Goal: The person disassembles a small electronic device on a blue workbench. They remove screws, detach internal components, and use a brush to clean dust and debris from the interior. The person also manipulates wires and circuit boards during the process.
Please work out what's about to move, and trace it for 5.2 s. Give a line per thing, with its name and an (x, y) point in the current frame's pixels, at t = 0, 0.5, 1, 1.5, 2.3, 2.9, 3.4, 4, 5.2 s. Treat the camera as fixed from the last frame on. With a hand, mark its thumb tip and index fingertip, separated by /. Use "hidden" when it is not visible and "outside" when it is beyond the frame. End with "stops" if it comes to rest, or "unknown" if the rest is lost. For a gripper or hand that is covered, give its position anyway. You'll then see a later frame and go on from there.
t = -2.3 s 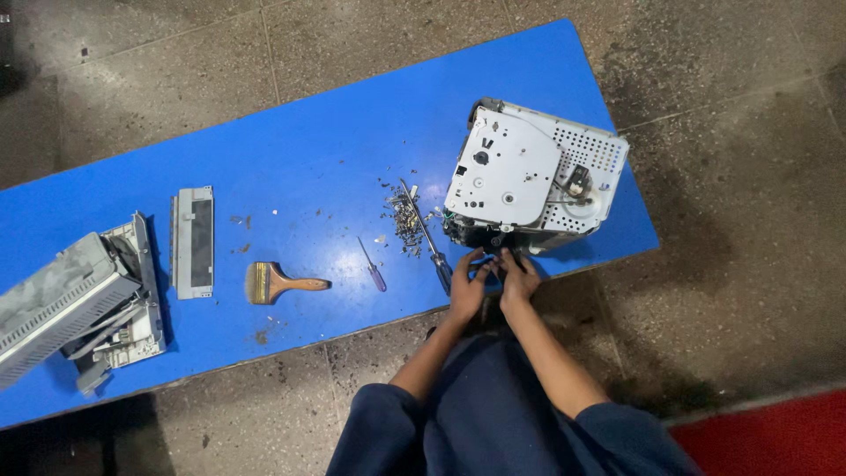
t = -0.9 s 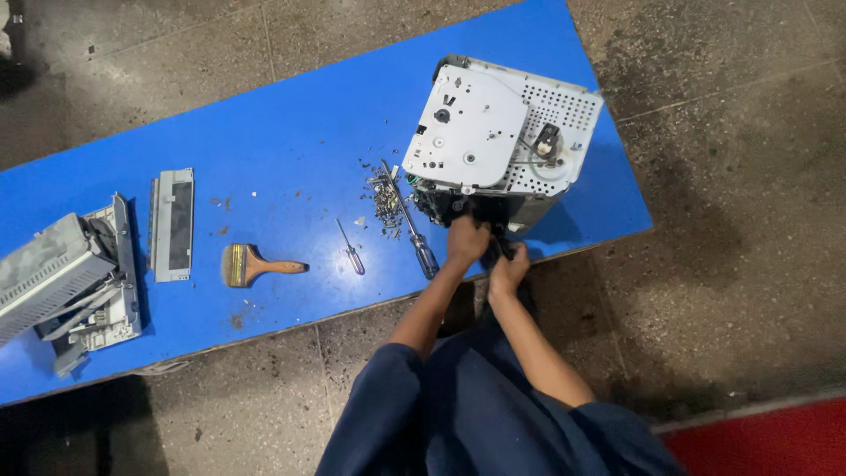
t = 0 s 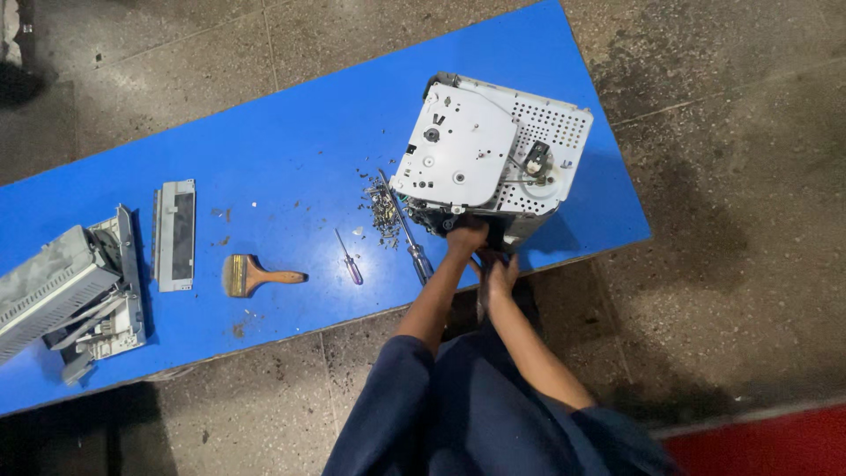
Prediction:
grey metal printer chassis: (489, 161) (493, 164) (492, 165) (501, 170) (510, 173) (511, 172) (504, 172) (499, 172) (510, 177)
large screwdriver with dark handle: (407, 231) (407, 231) (407, 231) (407, 231) (407, 231) (407, 231) (397, 222) (388, 212) (388, 212)
left hand: (484, 219)/(481, 223) (484, 227)/(476, 225) (490, 231)/(487, 227) (495, 257)/(486, 247) (463, 248)/(465, 242) (452, 253)/(450, 259) (448, 265)/(433, 260) (487, 256)/(481, 254) (458, 254)/(445, 246)
right hand: (492, 252)/(508, 245) (488, 247)/(489, 242) (485, 248)/(486, 243) (486, 246)/(479, 243) (478, 242)/(480, 250) (478, 243)/(473, 249) (475, 242)/(469, 250) (473, 248)/(472, 241) (484, 252)/(484, 251)

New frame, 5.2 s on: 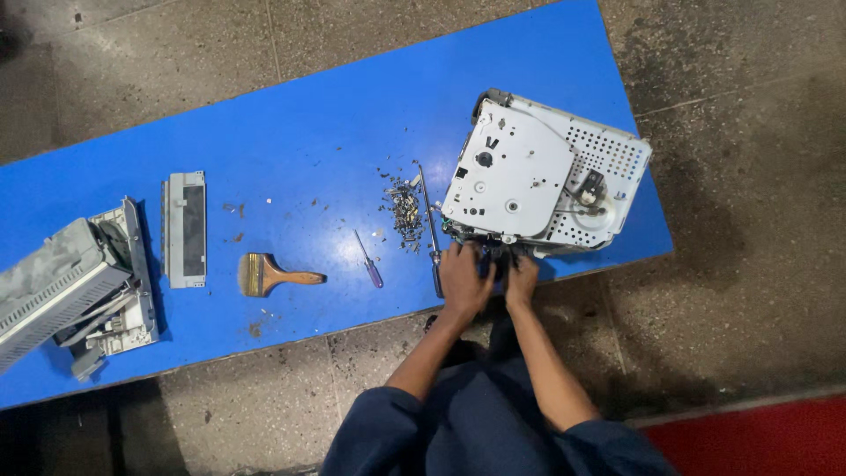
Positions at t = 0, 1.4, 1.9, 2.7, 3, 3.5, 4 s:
left hand: (491, 263)/(478, 255) (493, 260)/(463, 232) (536, 302)/(526, 276) (517, 308)/(522, 279) (526, 295)/(529, 266) (526, 284)/(524, 262) (529, 292)/(525, 264)
right hand: (506, 252)/(504, 251) (606, 176)/(617, 128) (605, 191)/(634, 132) (604, 206)/(634, 142) (584, 215)/(619, 150) (593, 218)/(623, 139) (607, 215)/(634, 140)

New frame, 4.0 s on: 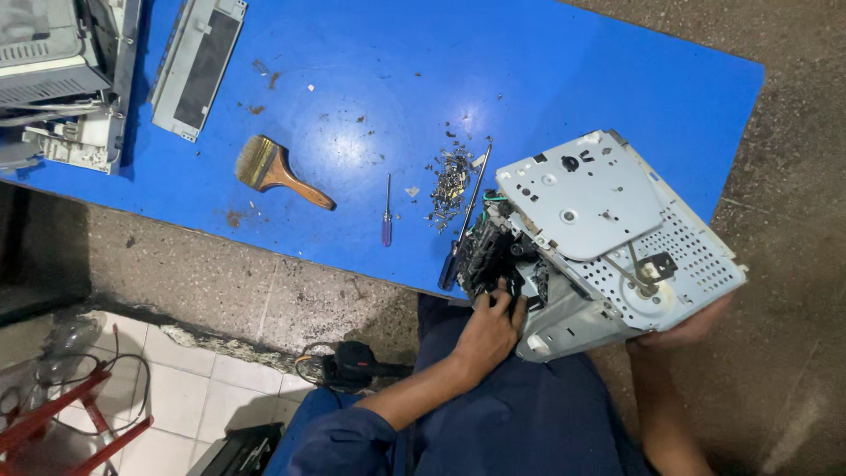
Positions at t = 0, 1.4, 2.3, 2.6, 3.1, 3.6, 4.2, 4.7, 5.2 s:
grey metal printer chassis: (598, 245) (607, 245) (601, 245) (599, 248) (609, 242) (624, 225) (633, 234) (617, 240) (578, 265)
left hand: (508, 324)/(519, 295) (489, 328)/(511, 310) (498, 324)/(517, 312) (501, 327)/(500, 321) (504, 320)/(501, 303) (509, 299)/(496, 289) (528, 296)/(496, 264) (508, 273)/(490, 253) (470, 239)/(450, 211)

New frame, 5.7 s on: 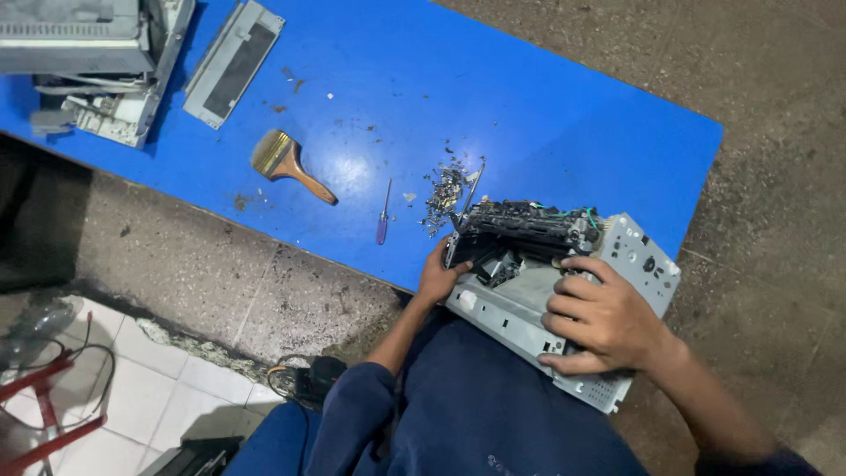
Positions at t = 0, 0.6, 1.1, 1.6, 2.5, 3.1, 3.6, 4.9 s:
left hand: (473, 264)/(457, 232) (475, 258)/(457, 245) (477, 252)/(464, 239) (480, 246)/(470, 240) (490, 246)/(474, 238) (477, 249)/(458, 246) (475, 241)/(443, 214) (477, 265)/(464, 226)
right hand: (538, 359)/(552, 325) (514, 345)/(532, 317) (515, 344)/(531, 319) (515, 342)/(529, 319) (514, 342)/(528, 317) (513, 342)/(528, 318) (509, 337)/(523, 313) (511, 344)/(530, 318)

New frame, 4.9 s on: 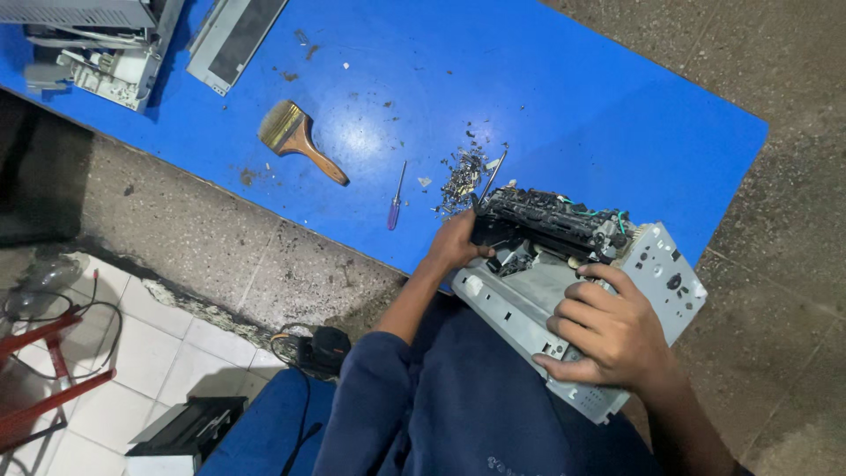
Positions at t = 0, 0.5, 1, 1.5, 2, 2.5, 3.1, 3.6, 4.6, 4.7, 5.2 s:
left hand: (492, 254)/(481, 212) (494, 262)/(483, 207) (491, 239)/(478, 213) (486, 234)/(479, 216) (492, 225)/(472, 209) (501, 229)/(480, 220) (477, 255)/(465, 225) (477, 251)/(467, 232) (476, 249)/(467, 244) stops

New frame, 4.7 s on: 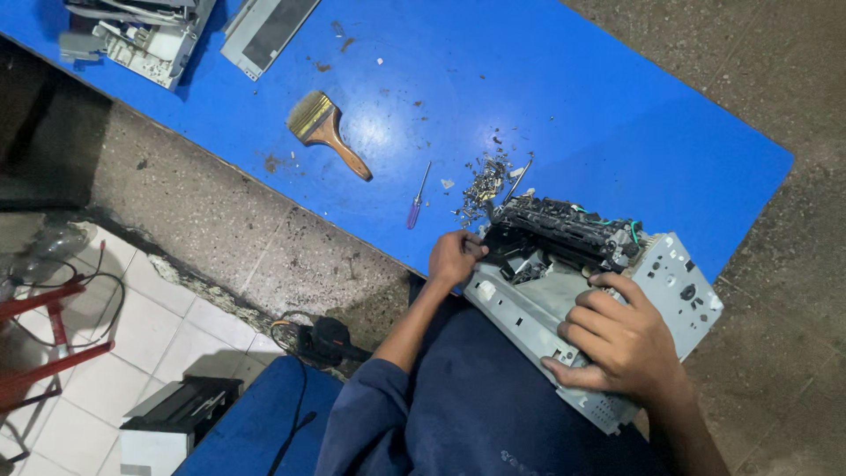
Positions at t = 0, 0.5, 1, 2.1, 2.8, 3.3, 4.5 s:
left hand: (486, 253)/(476, 248) (487, 253)/(474, 244) (487, 265)/(482, 229) (493, 261)/(498, 229) (488, 261)/(486, 235) (492, 250)/(478, 235) (499, 242)/(492, 223)
right hand: (544, 358)/(570, 335) (544, 359)/(573, 341) (542, 355)/(572, 339) (535, 348)/(562, 333) stops

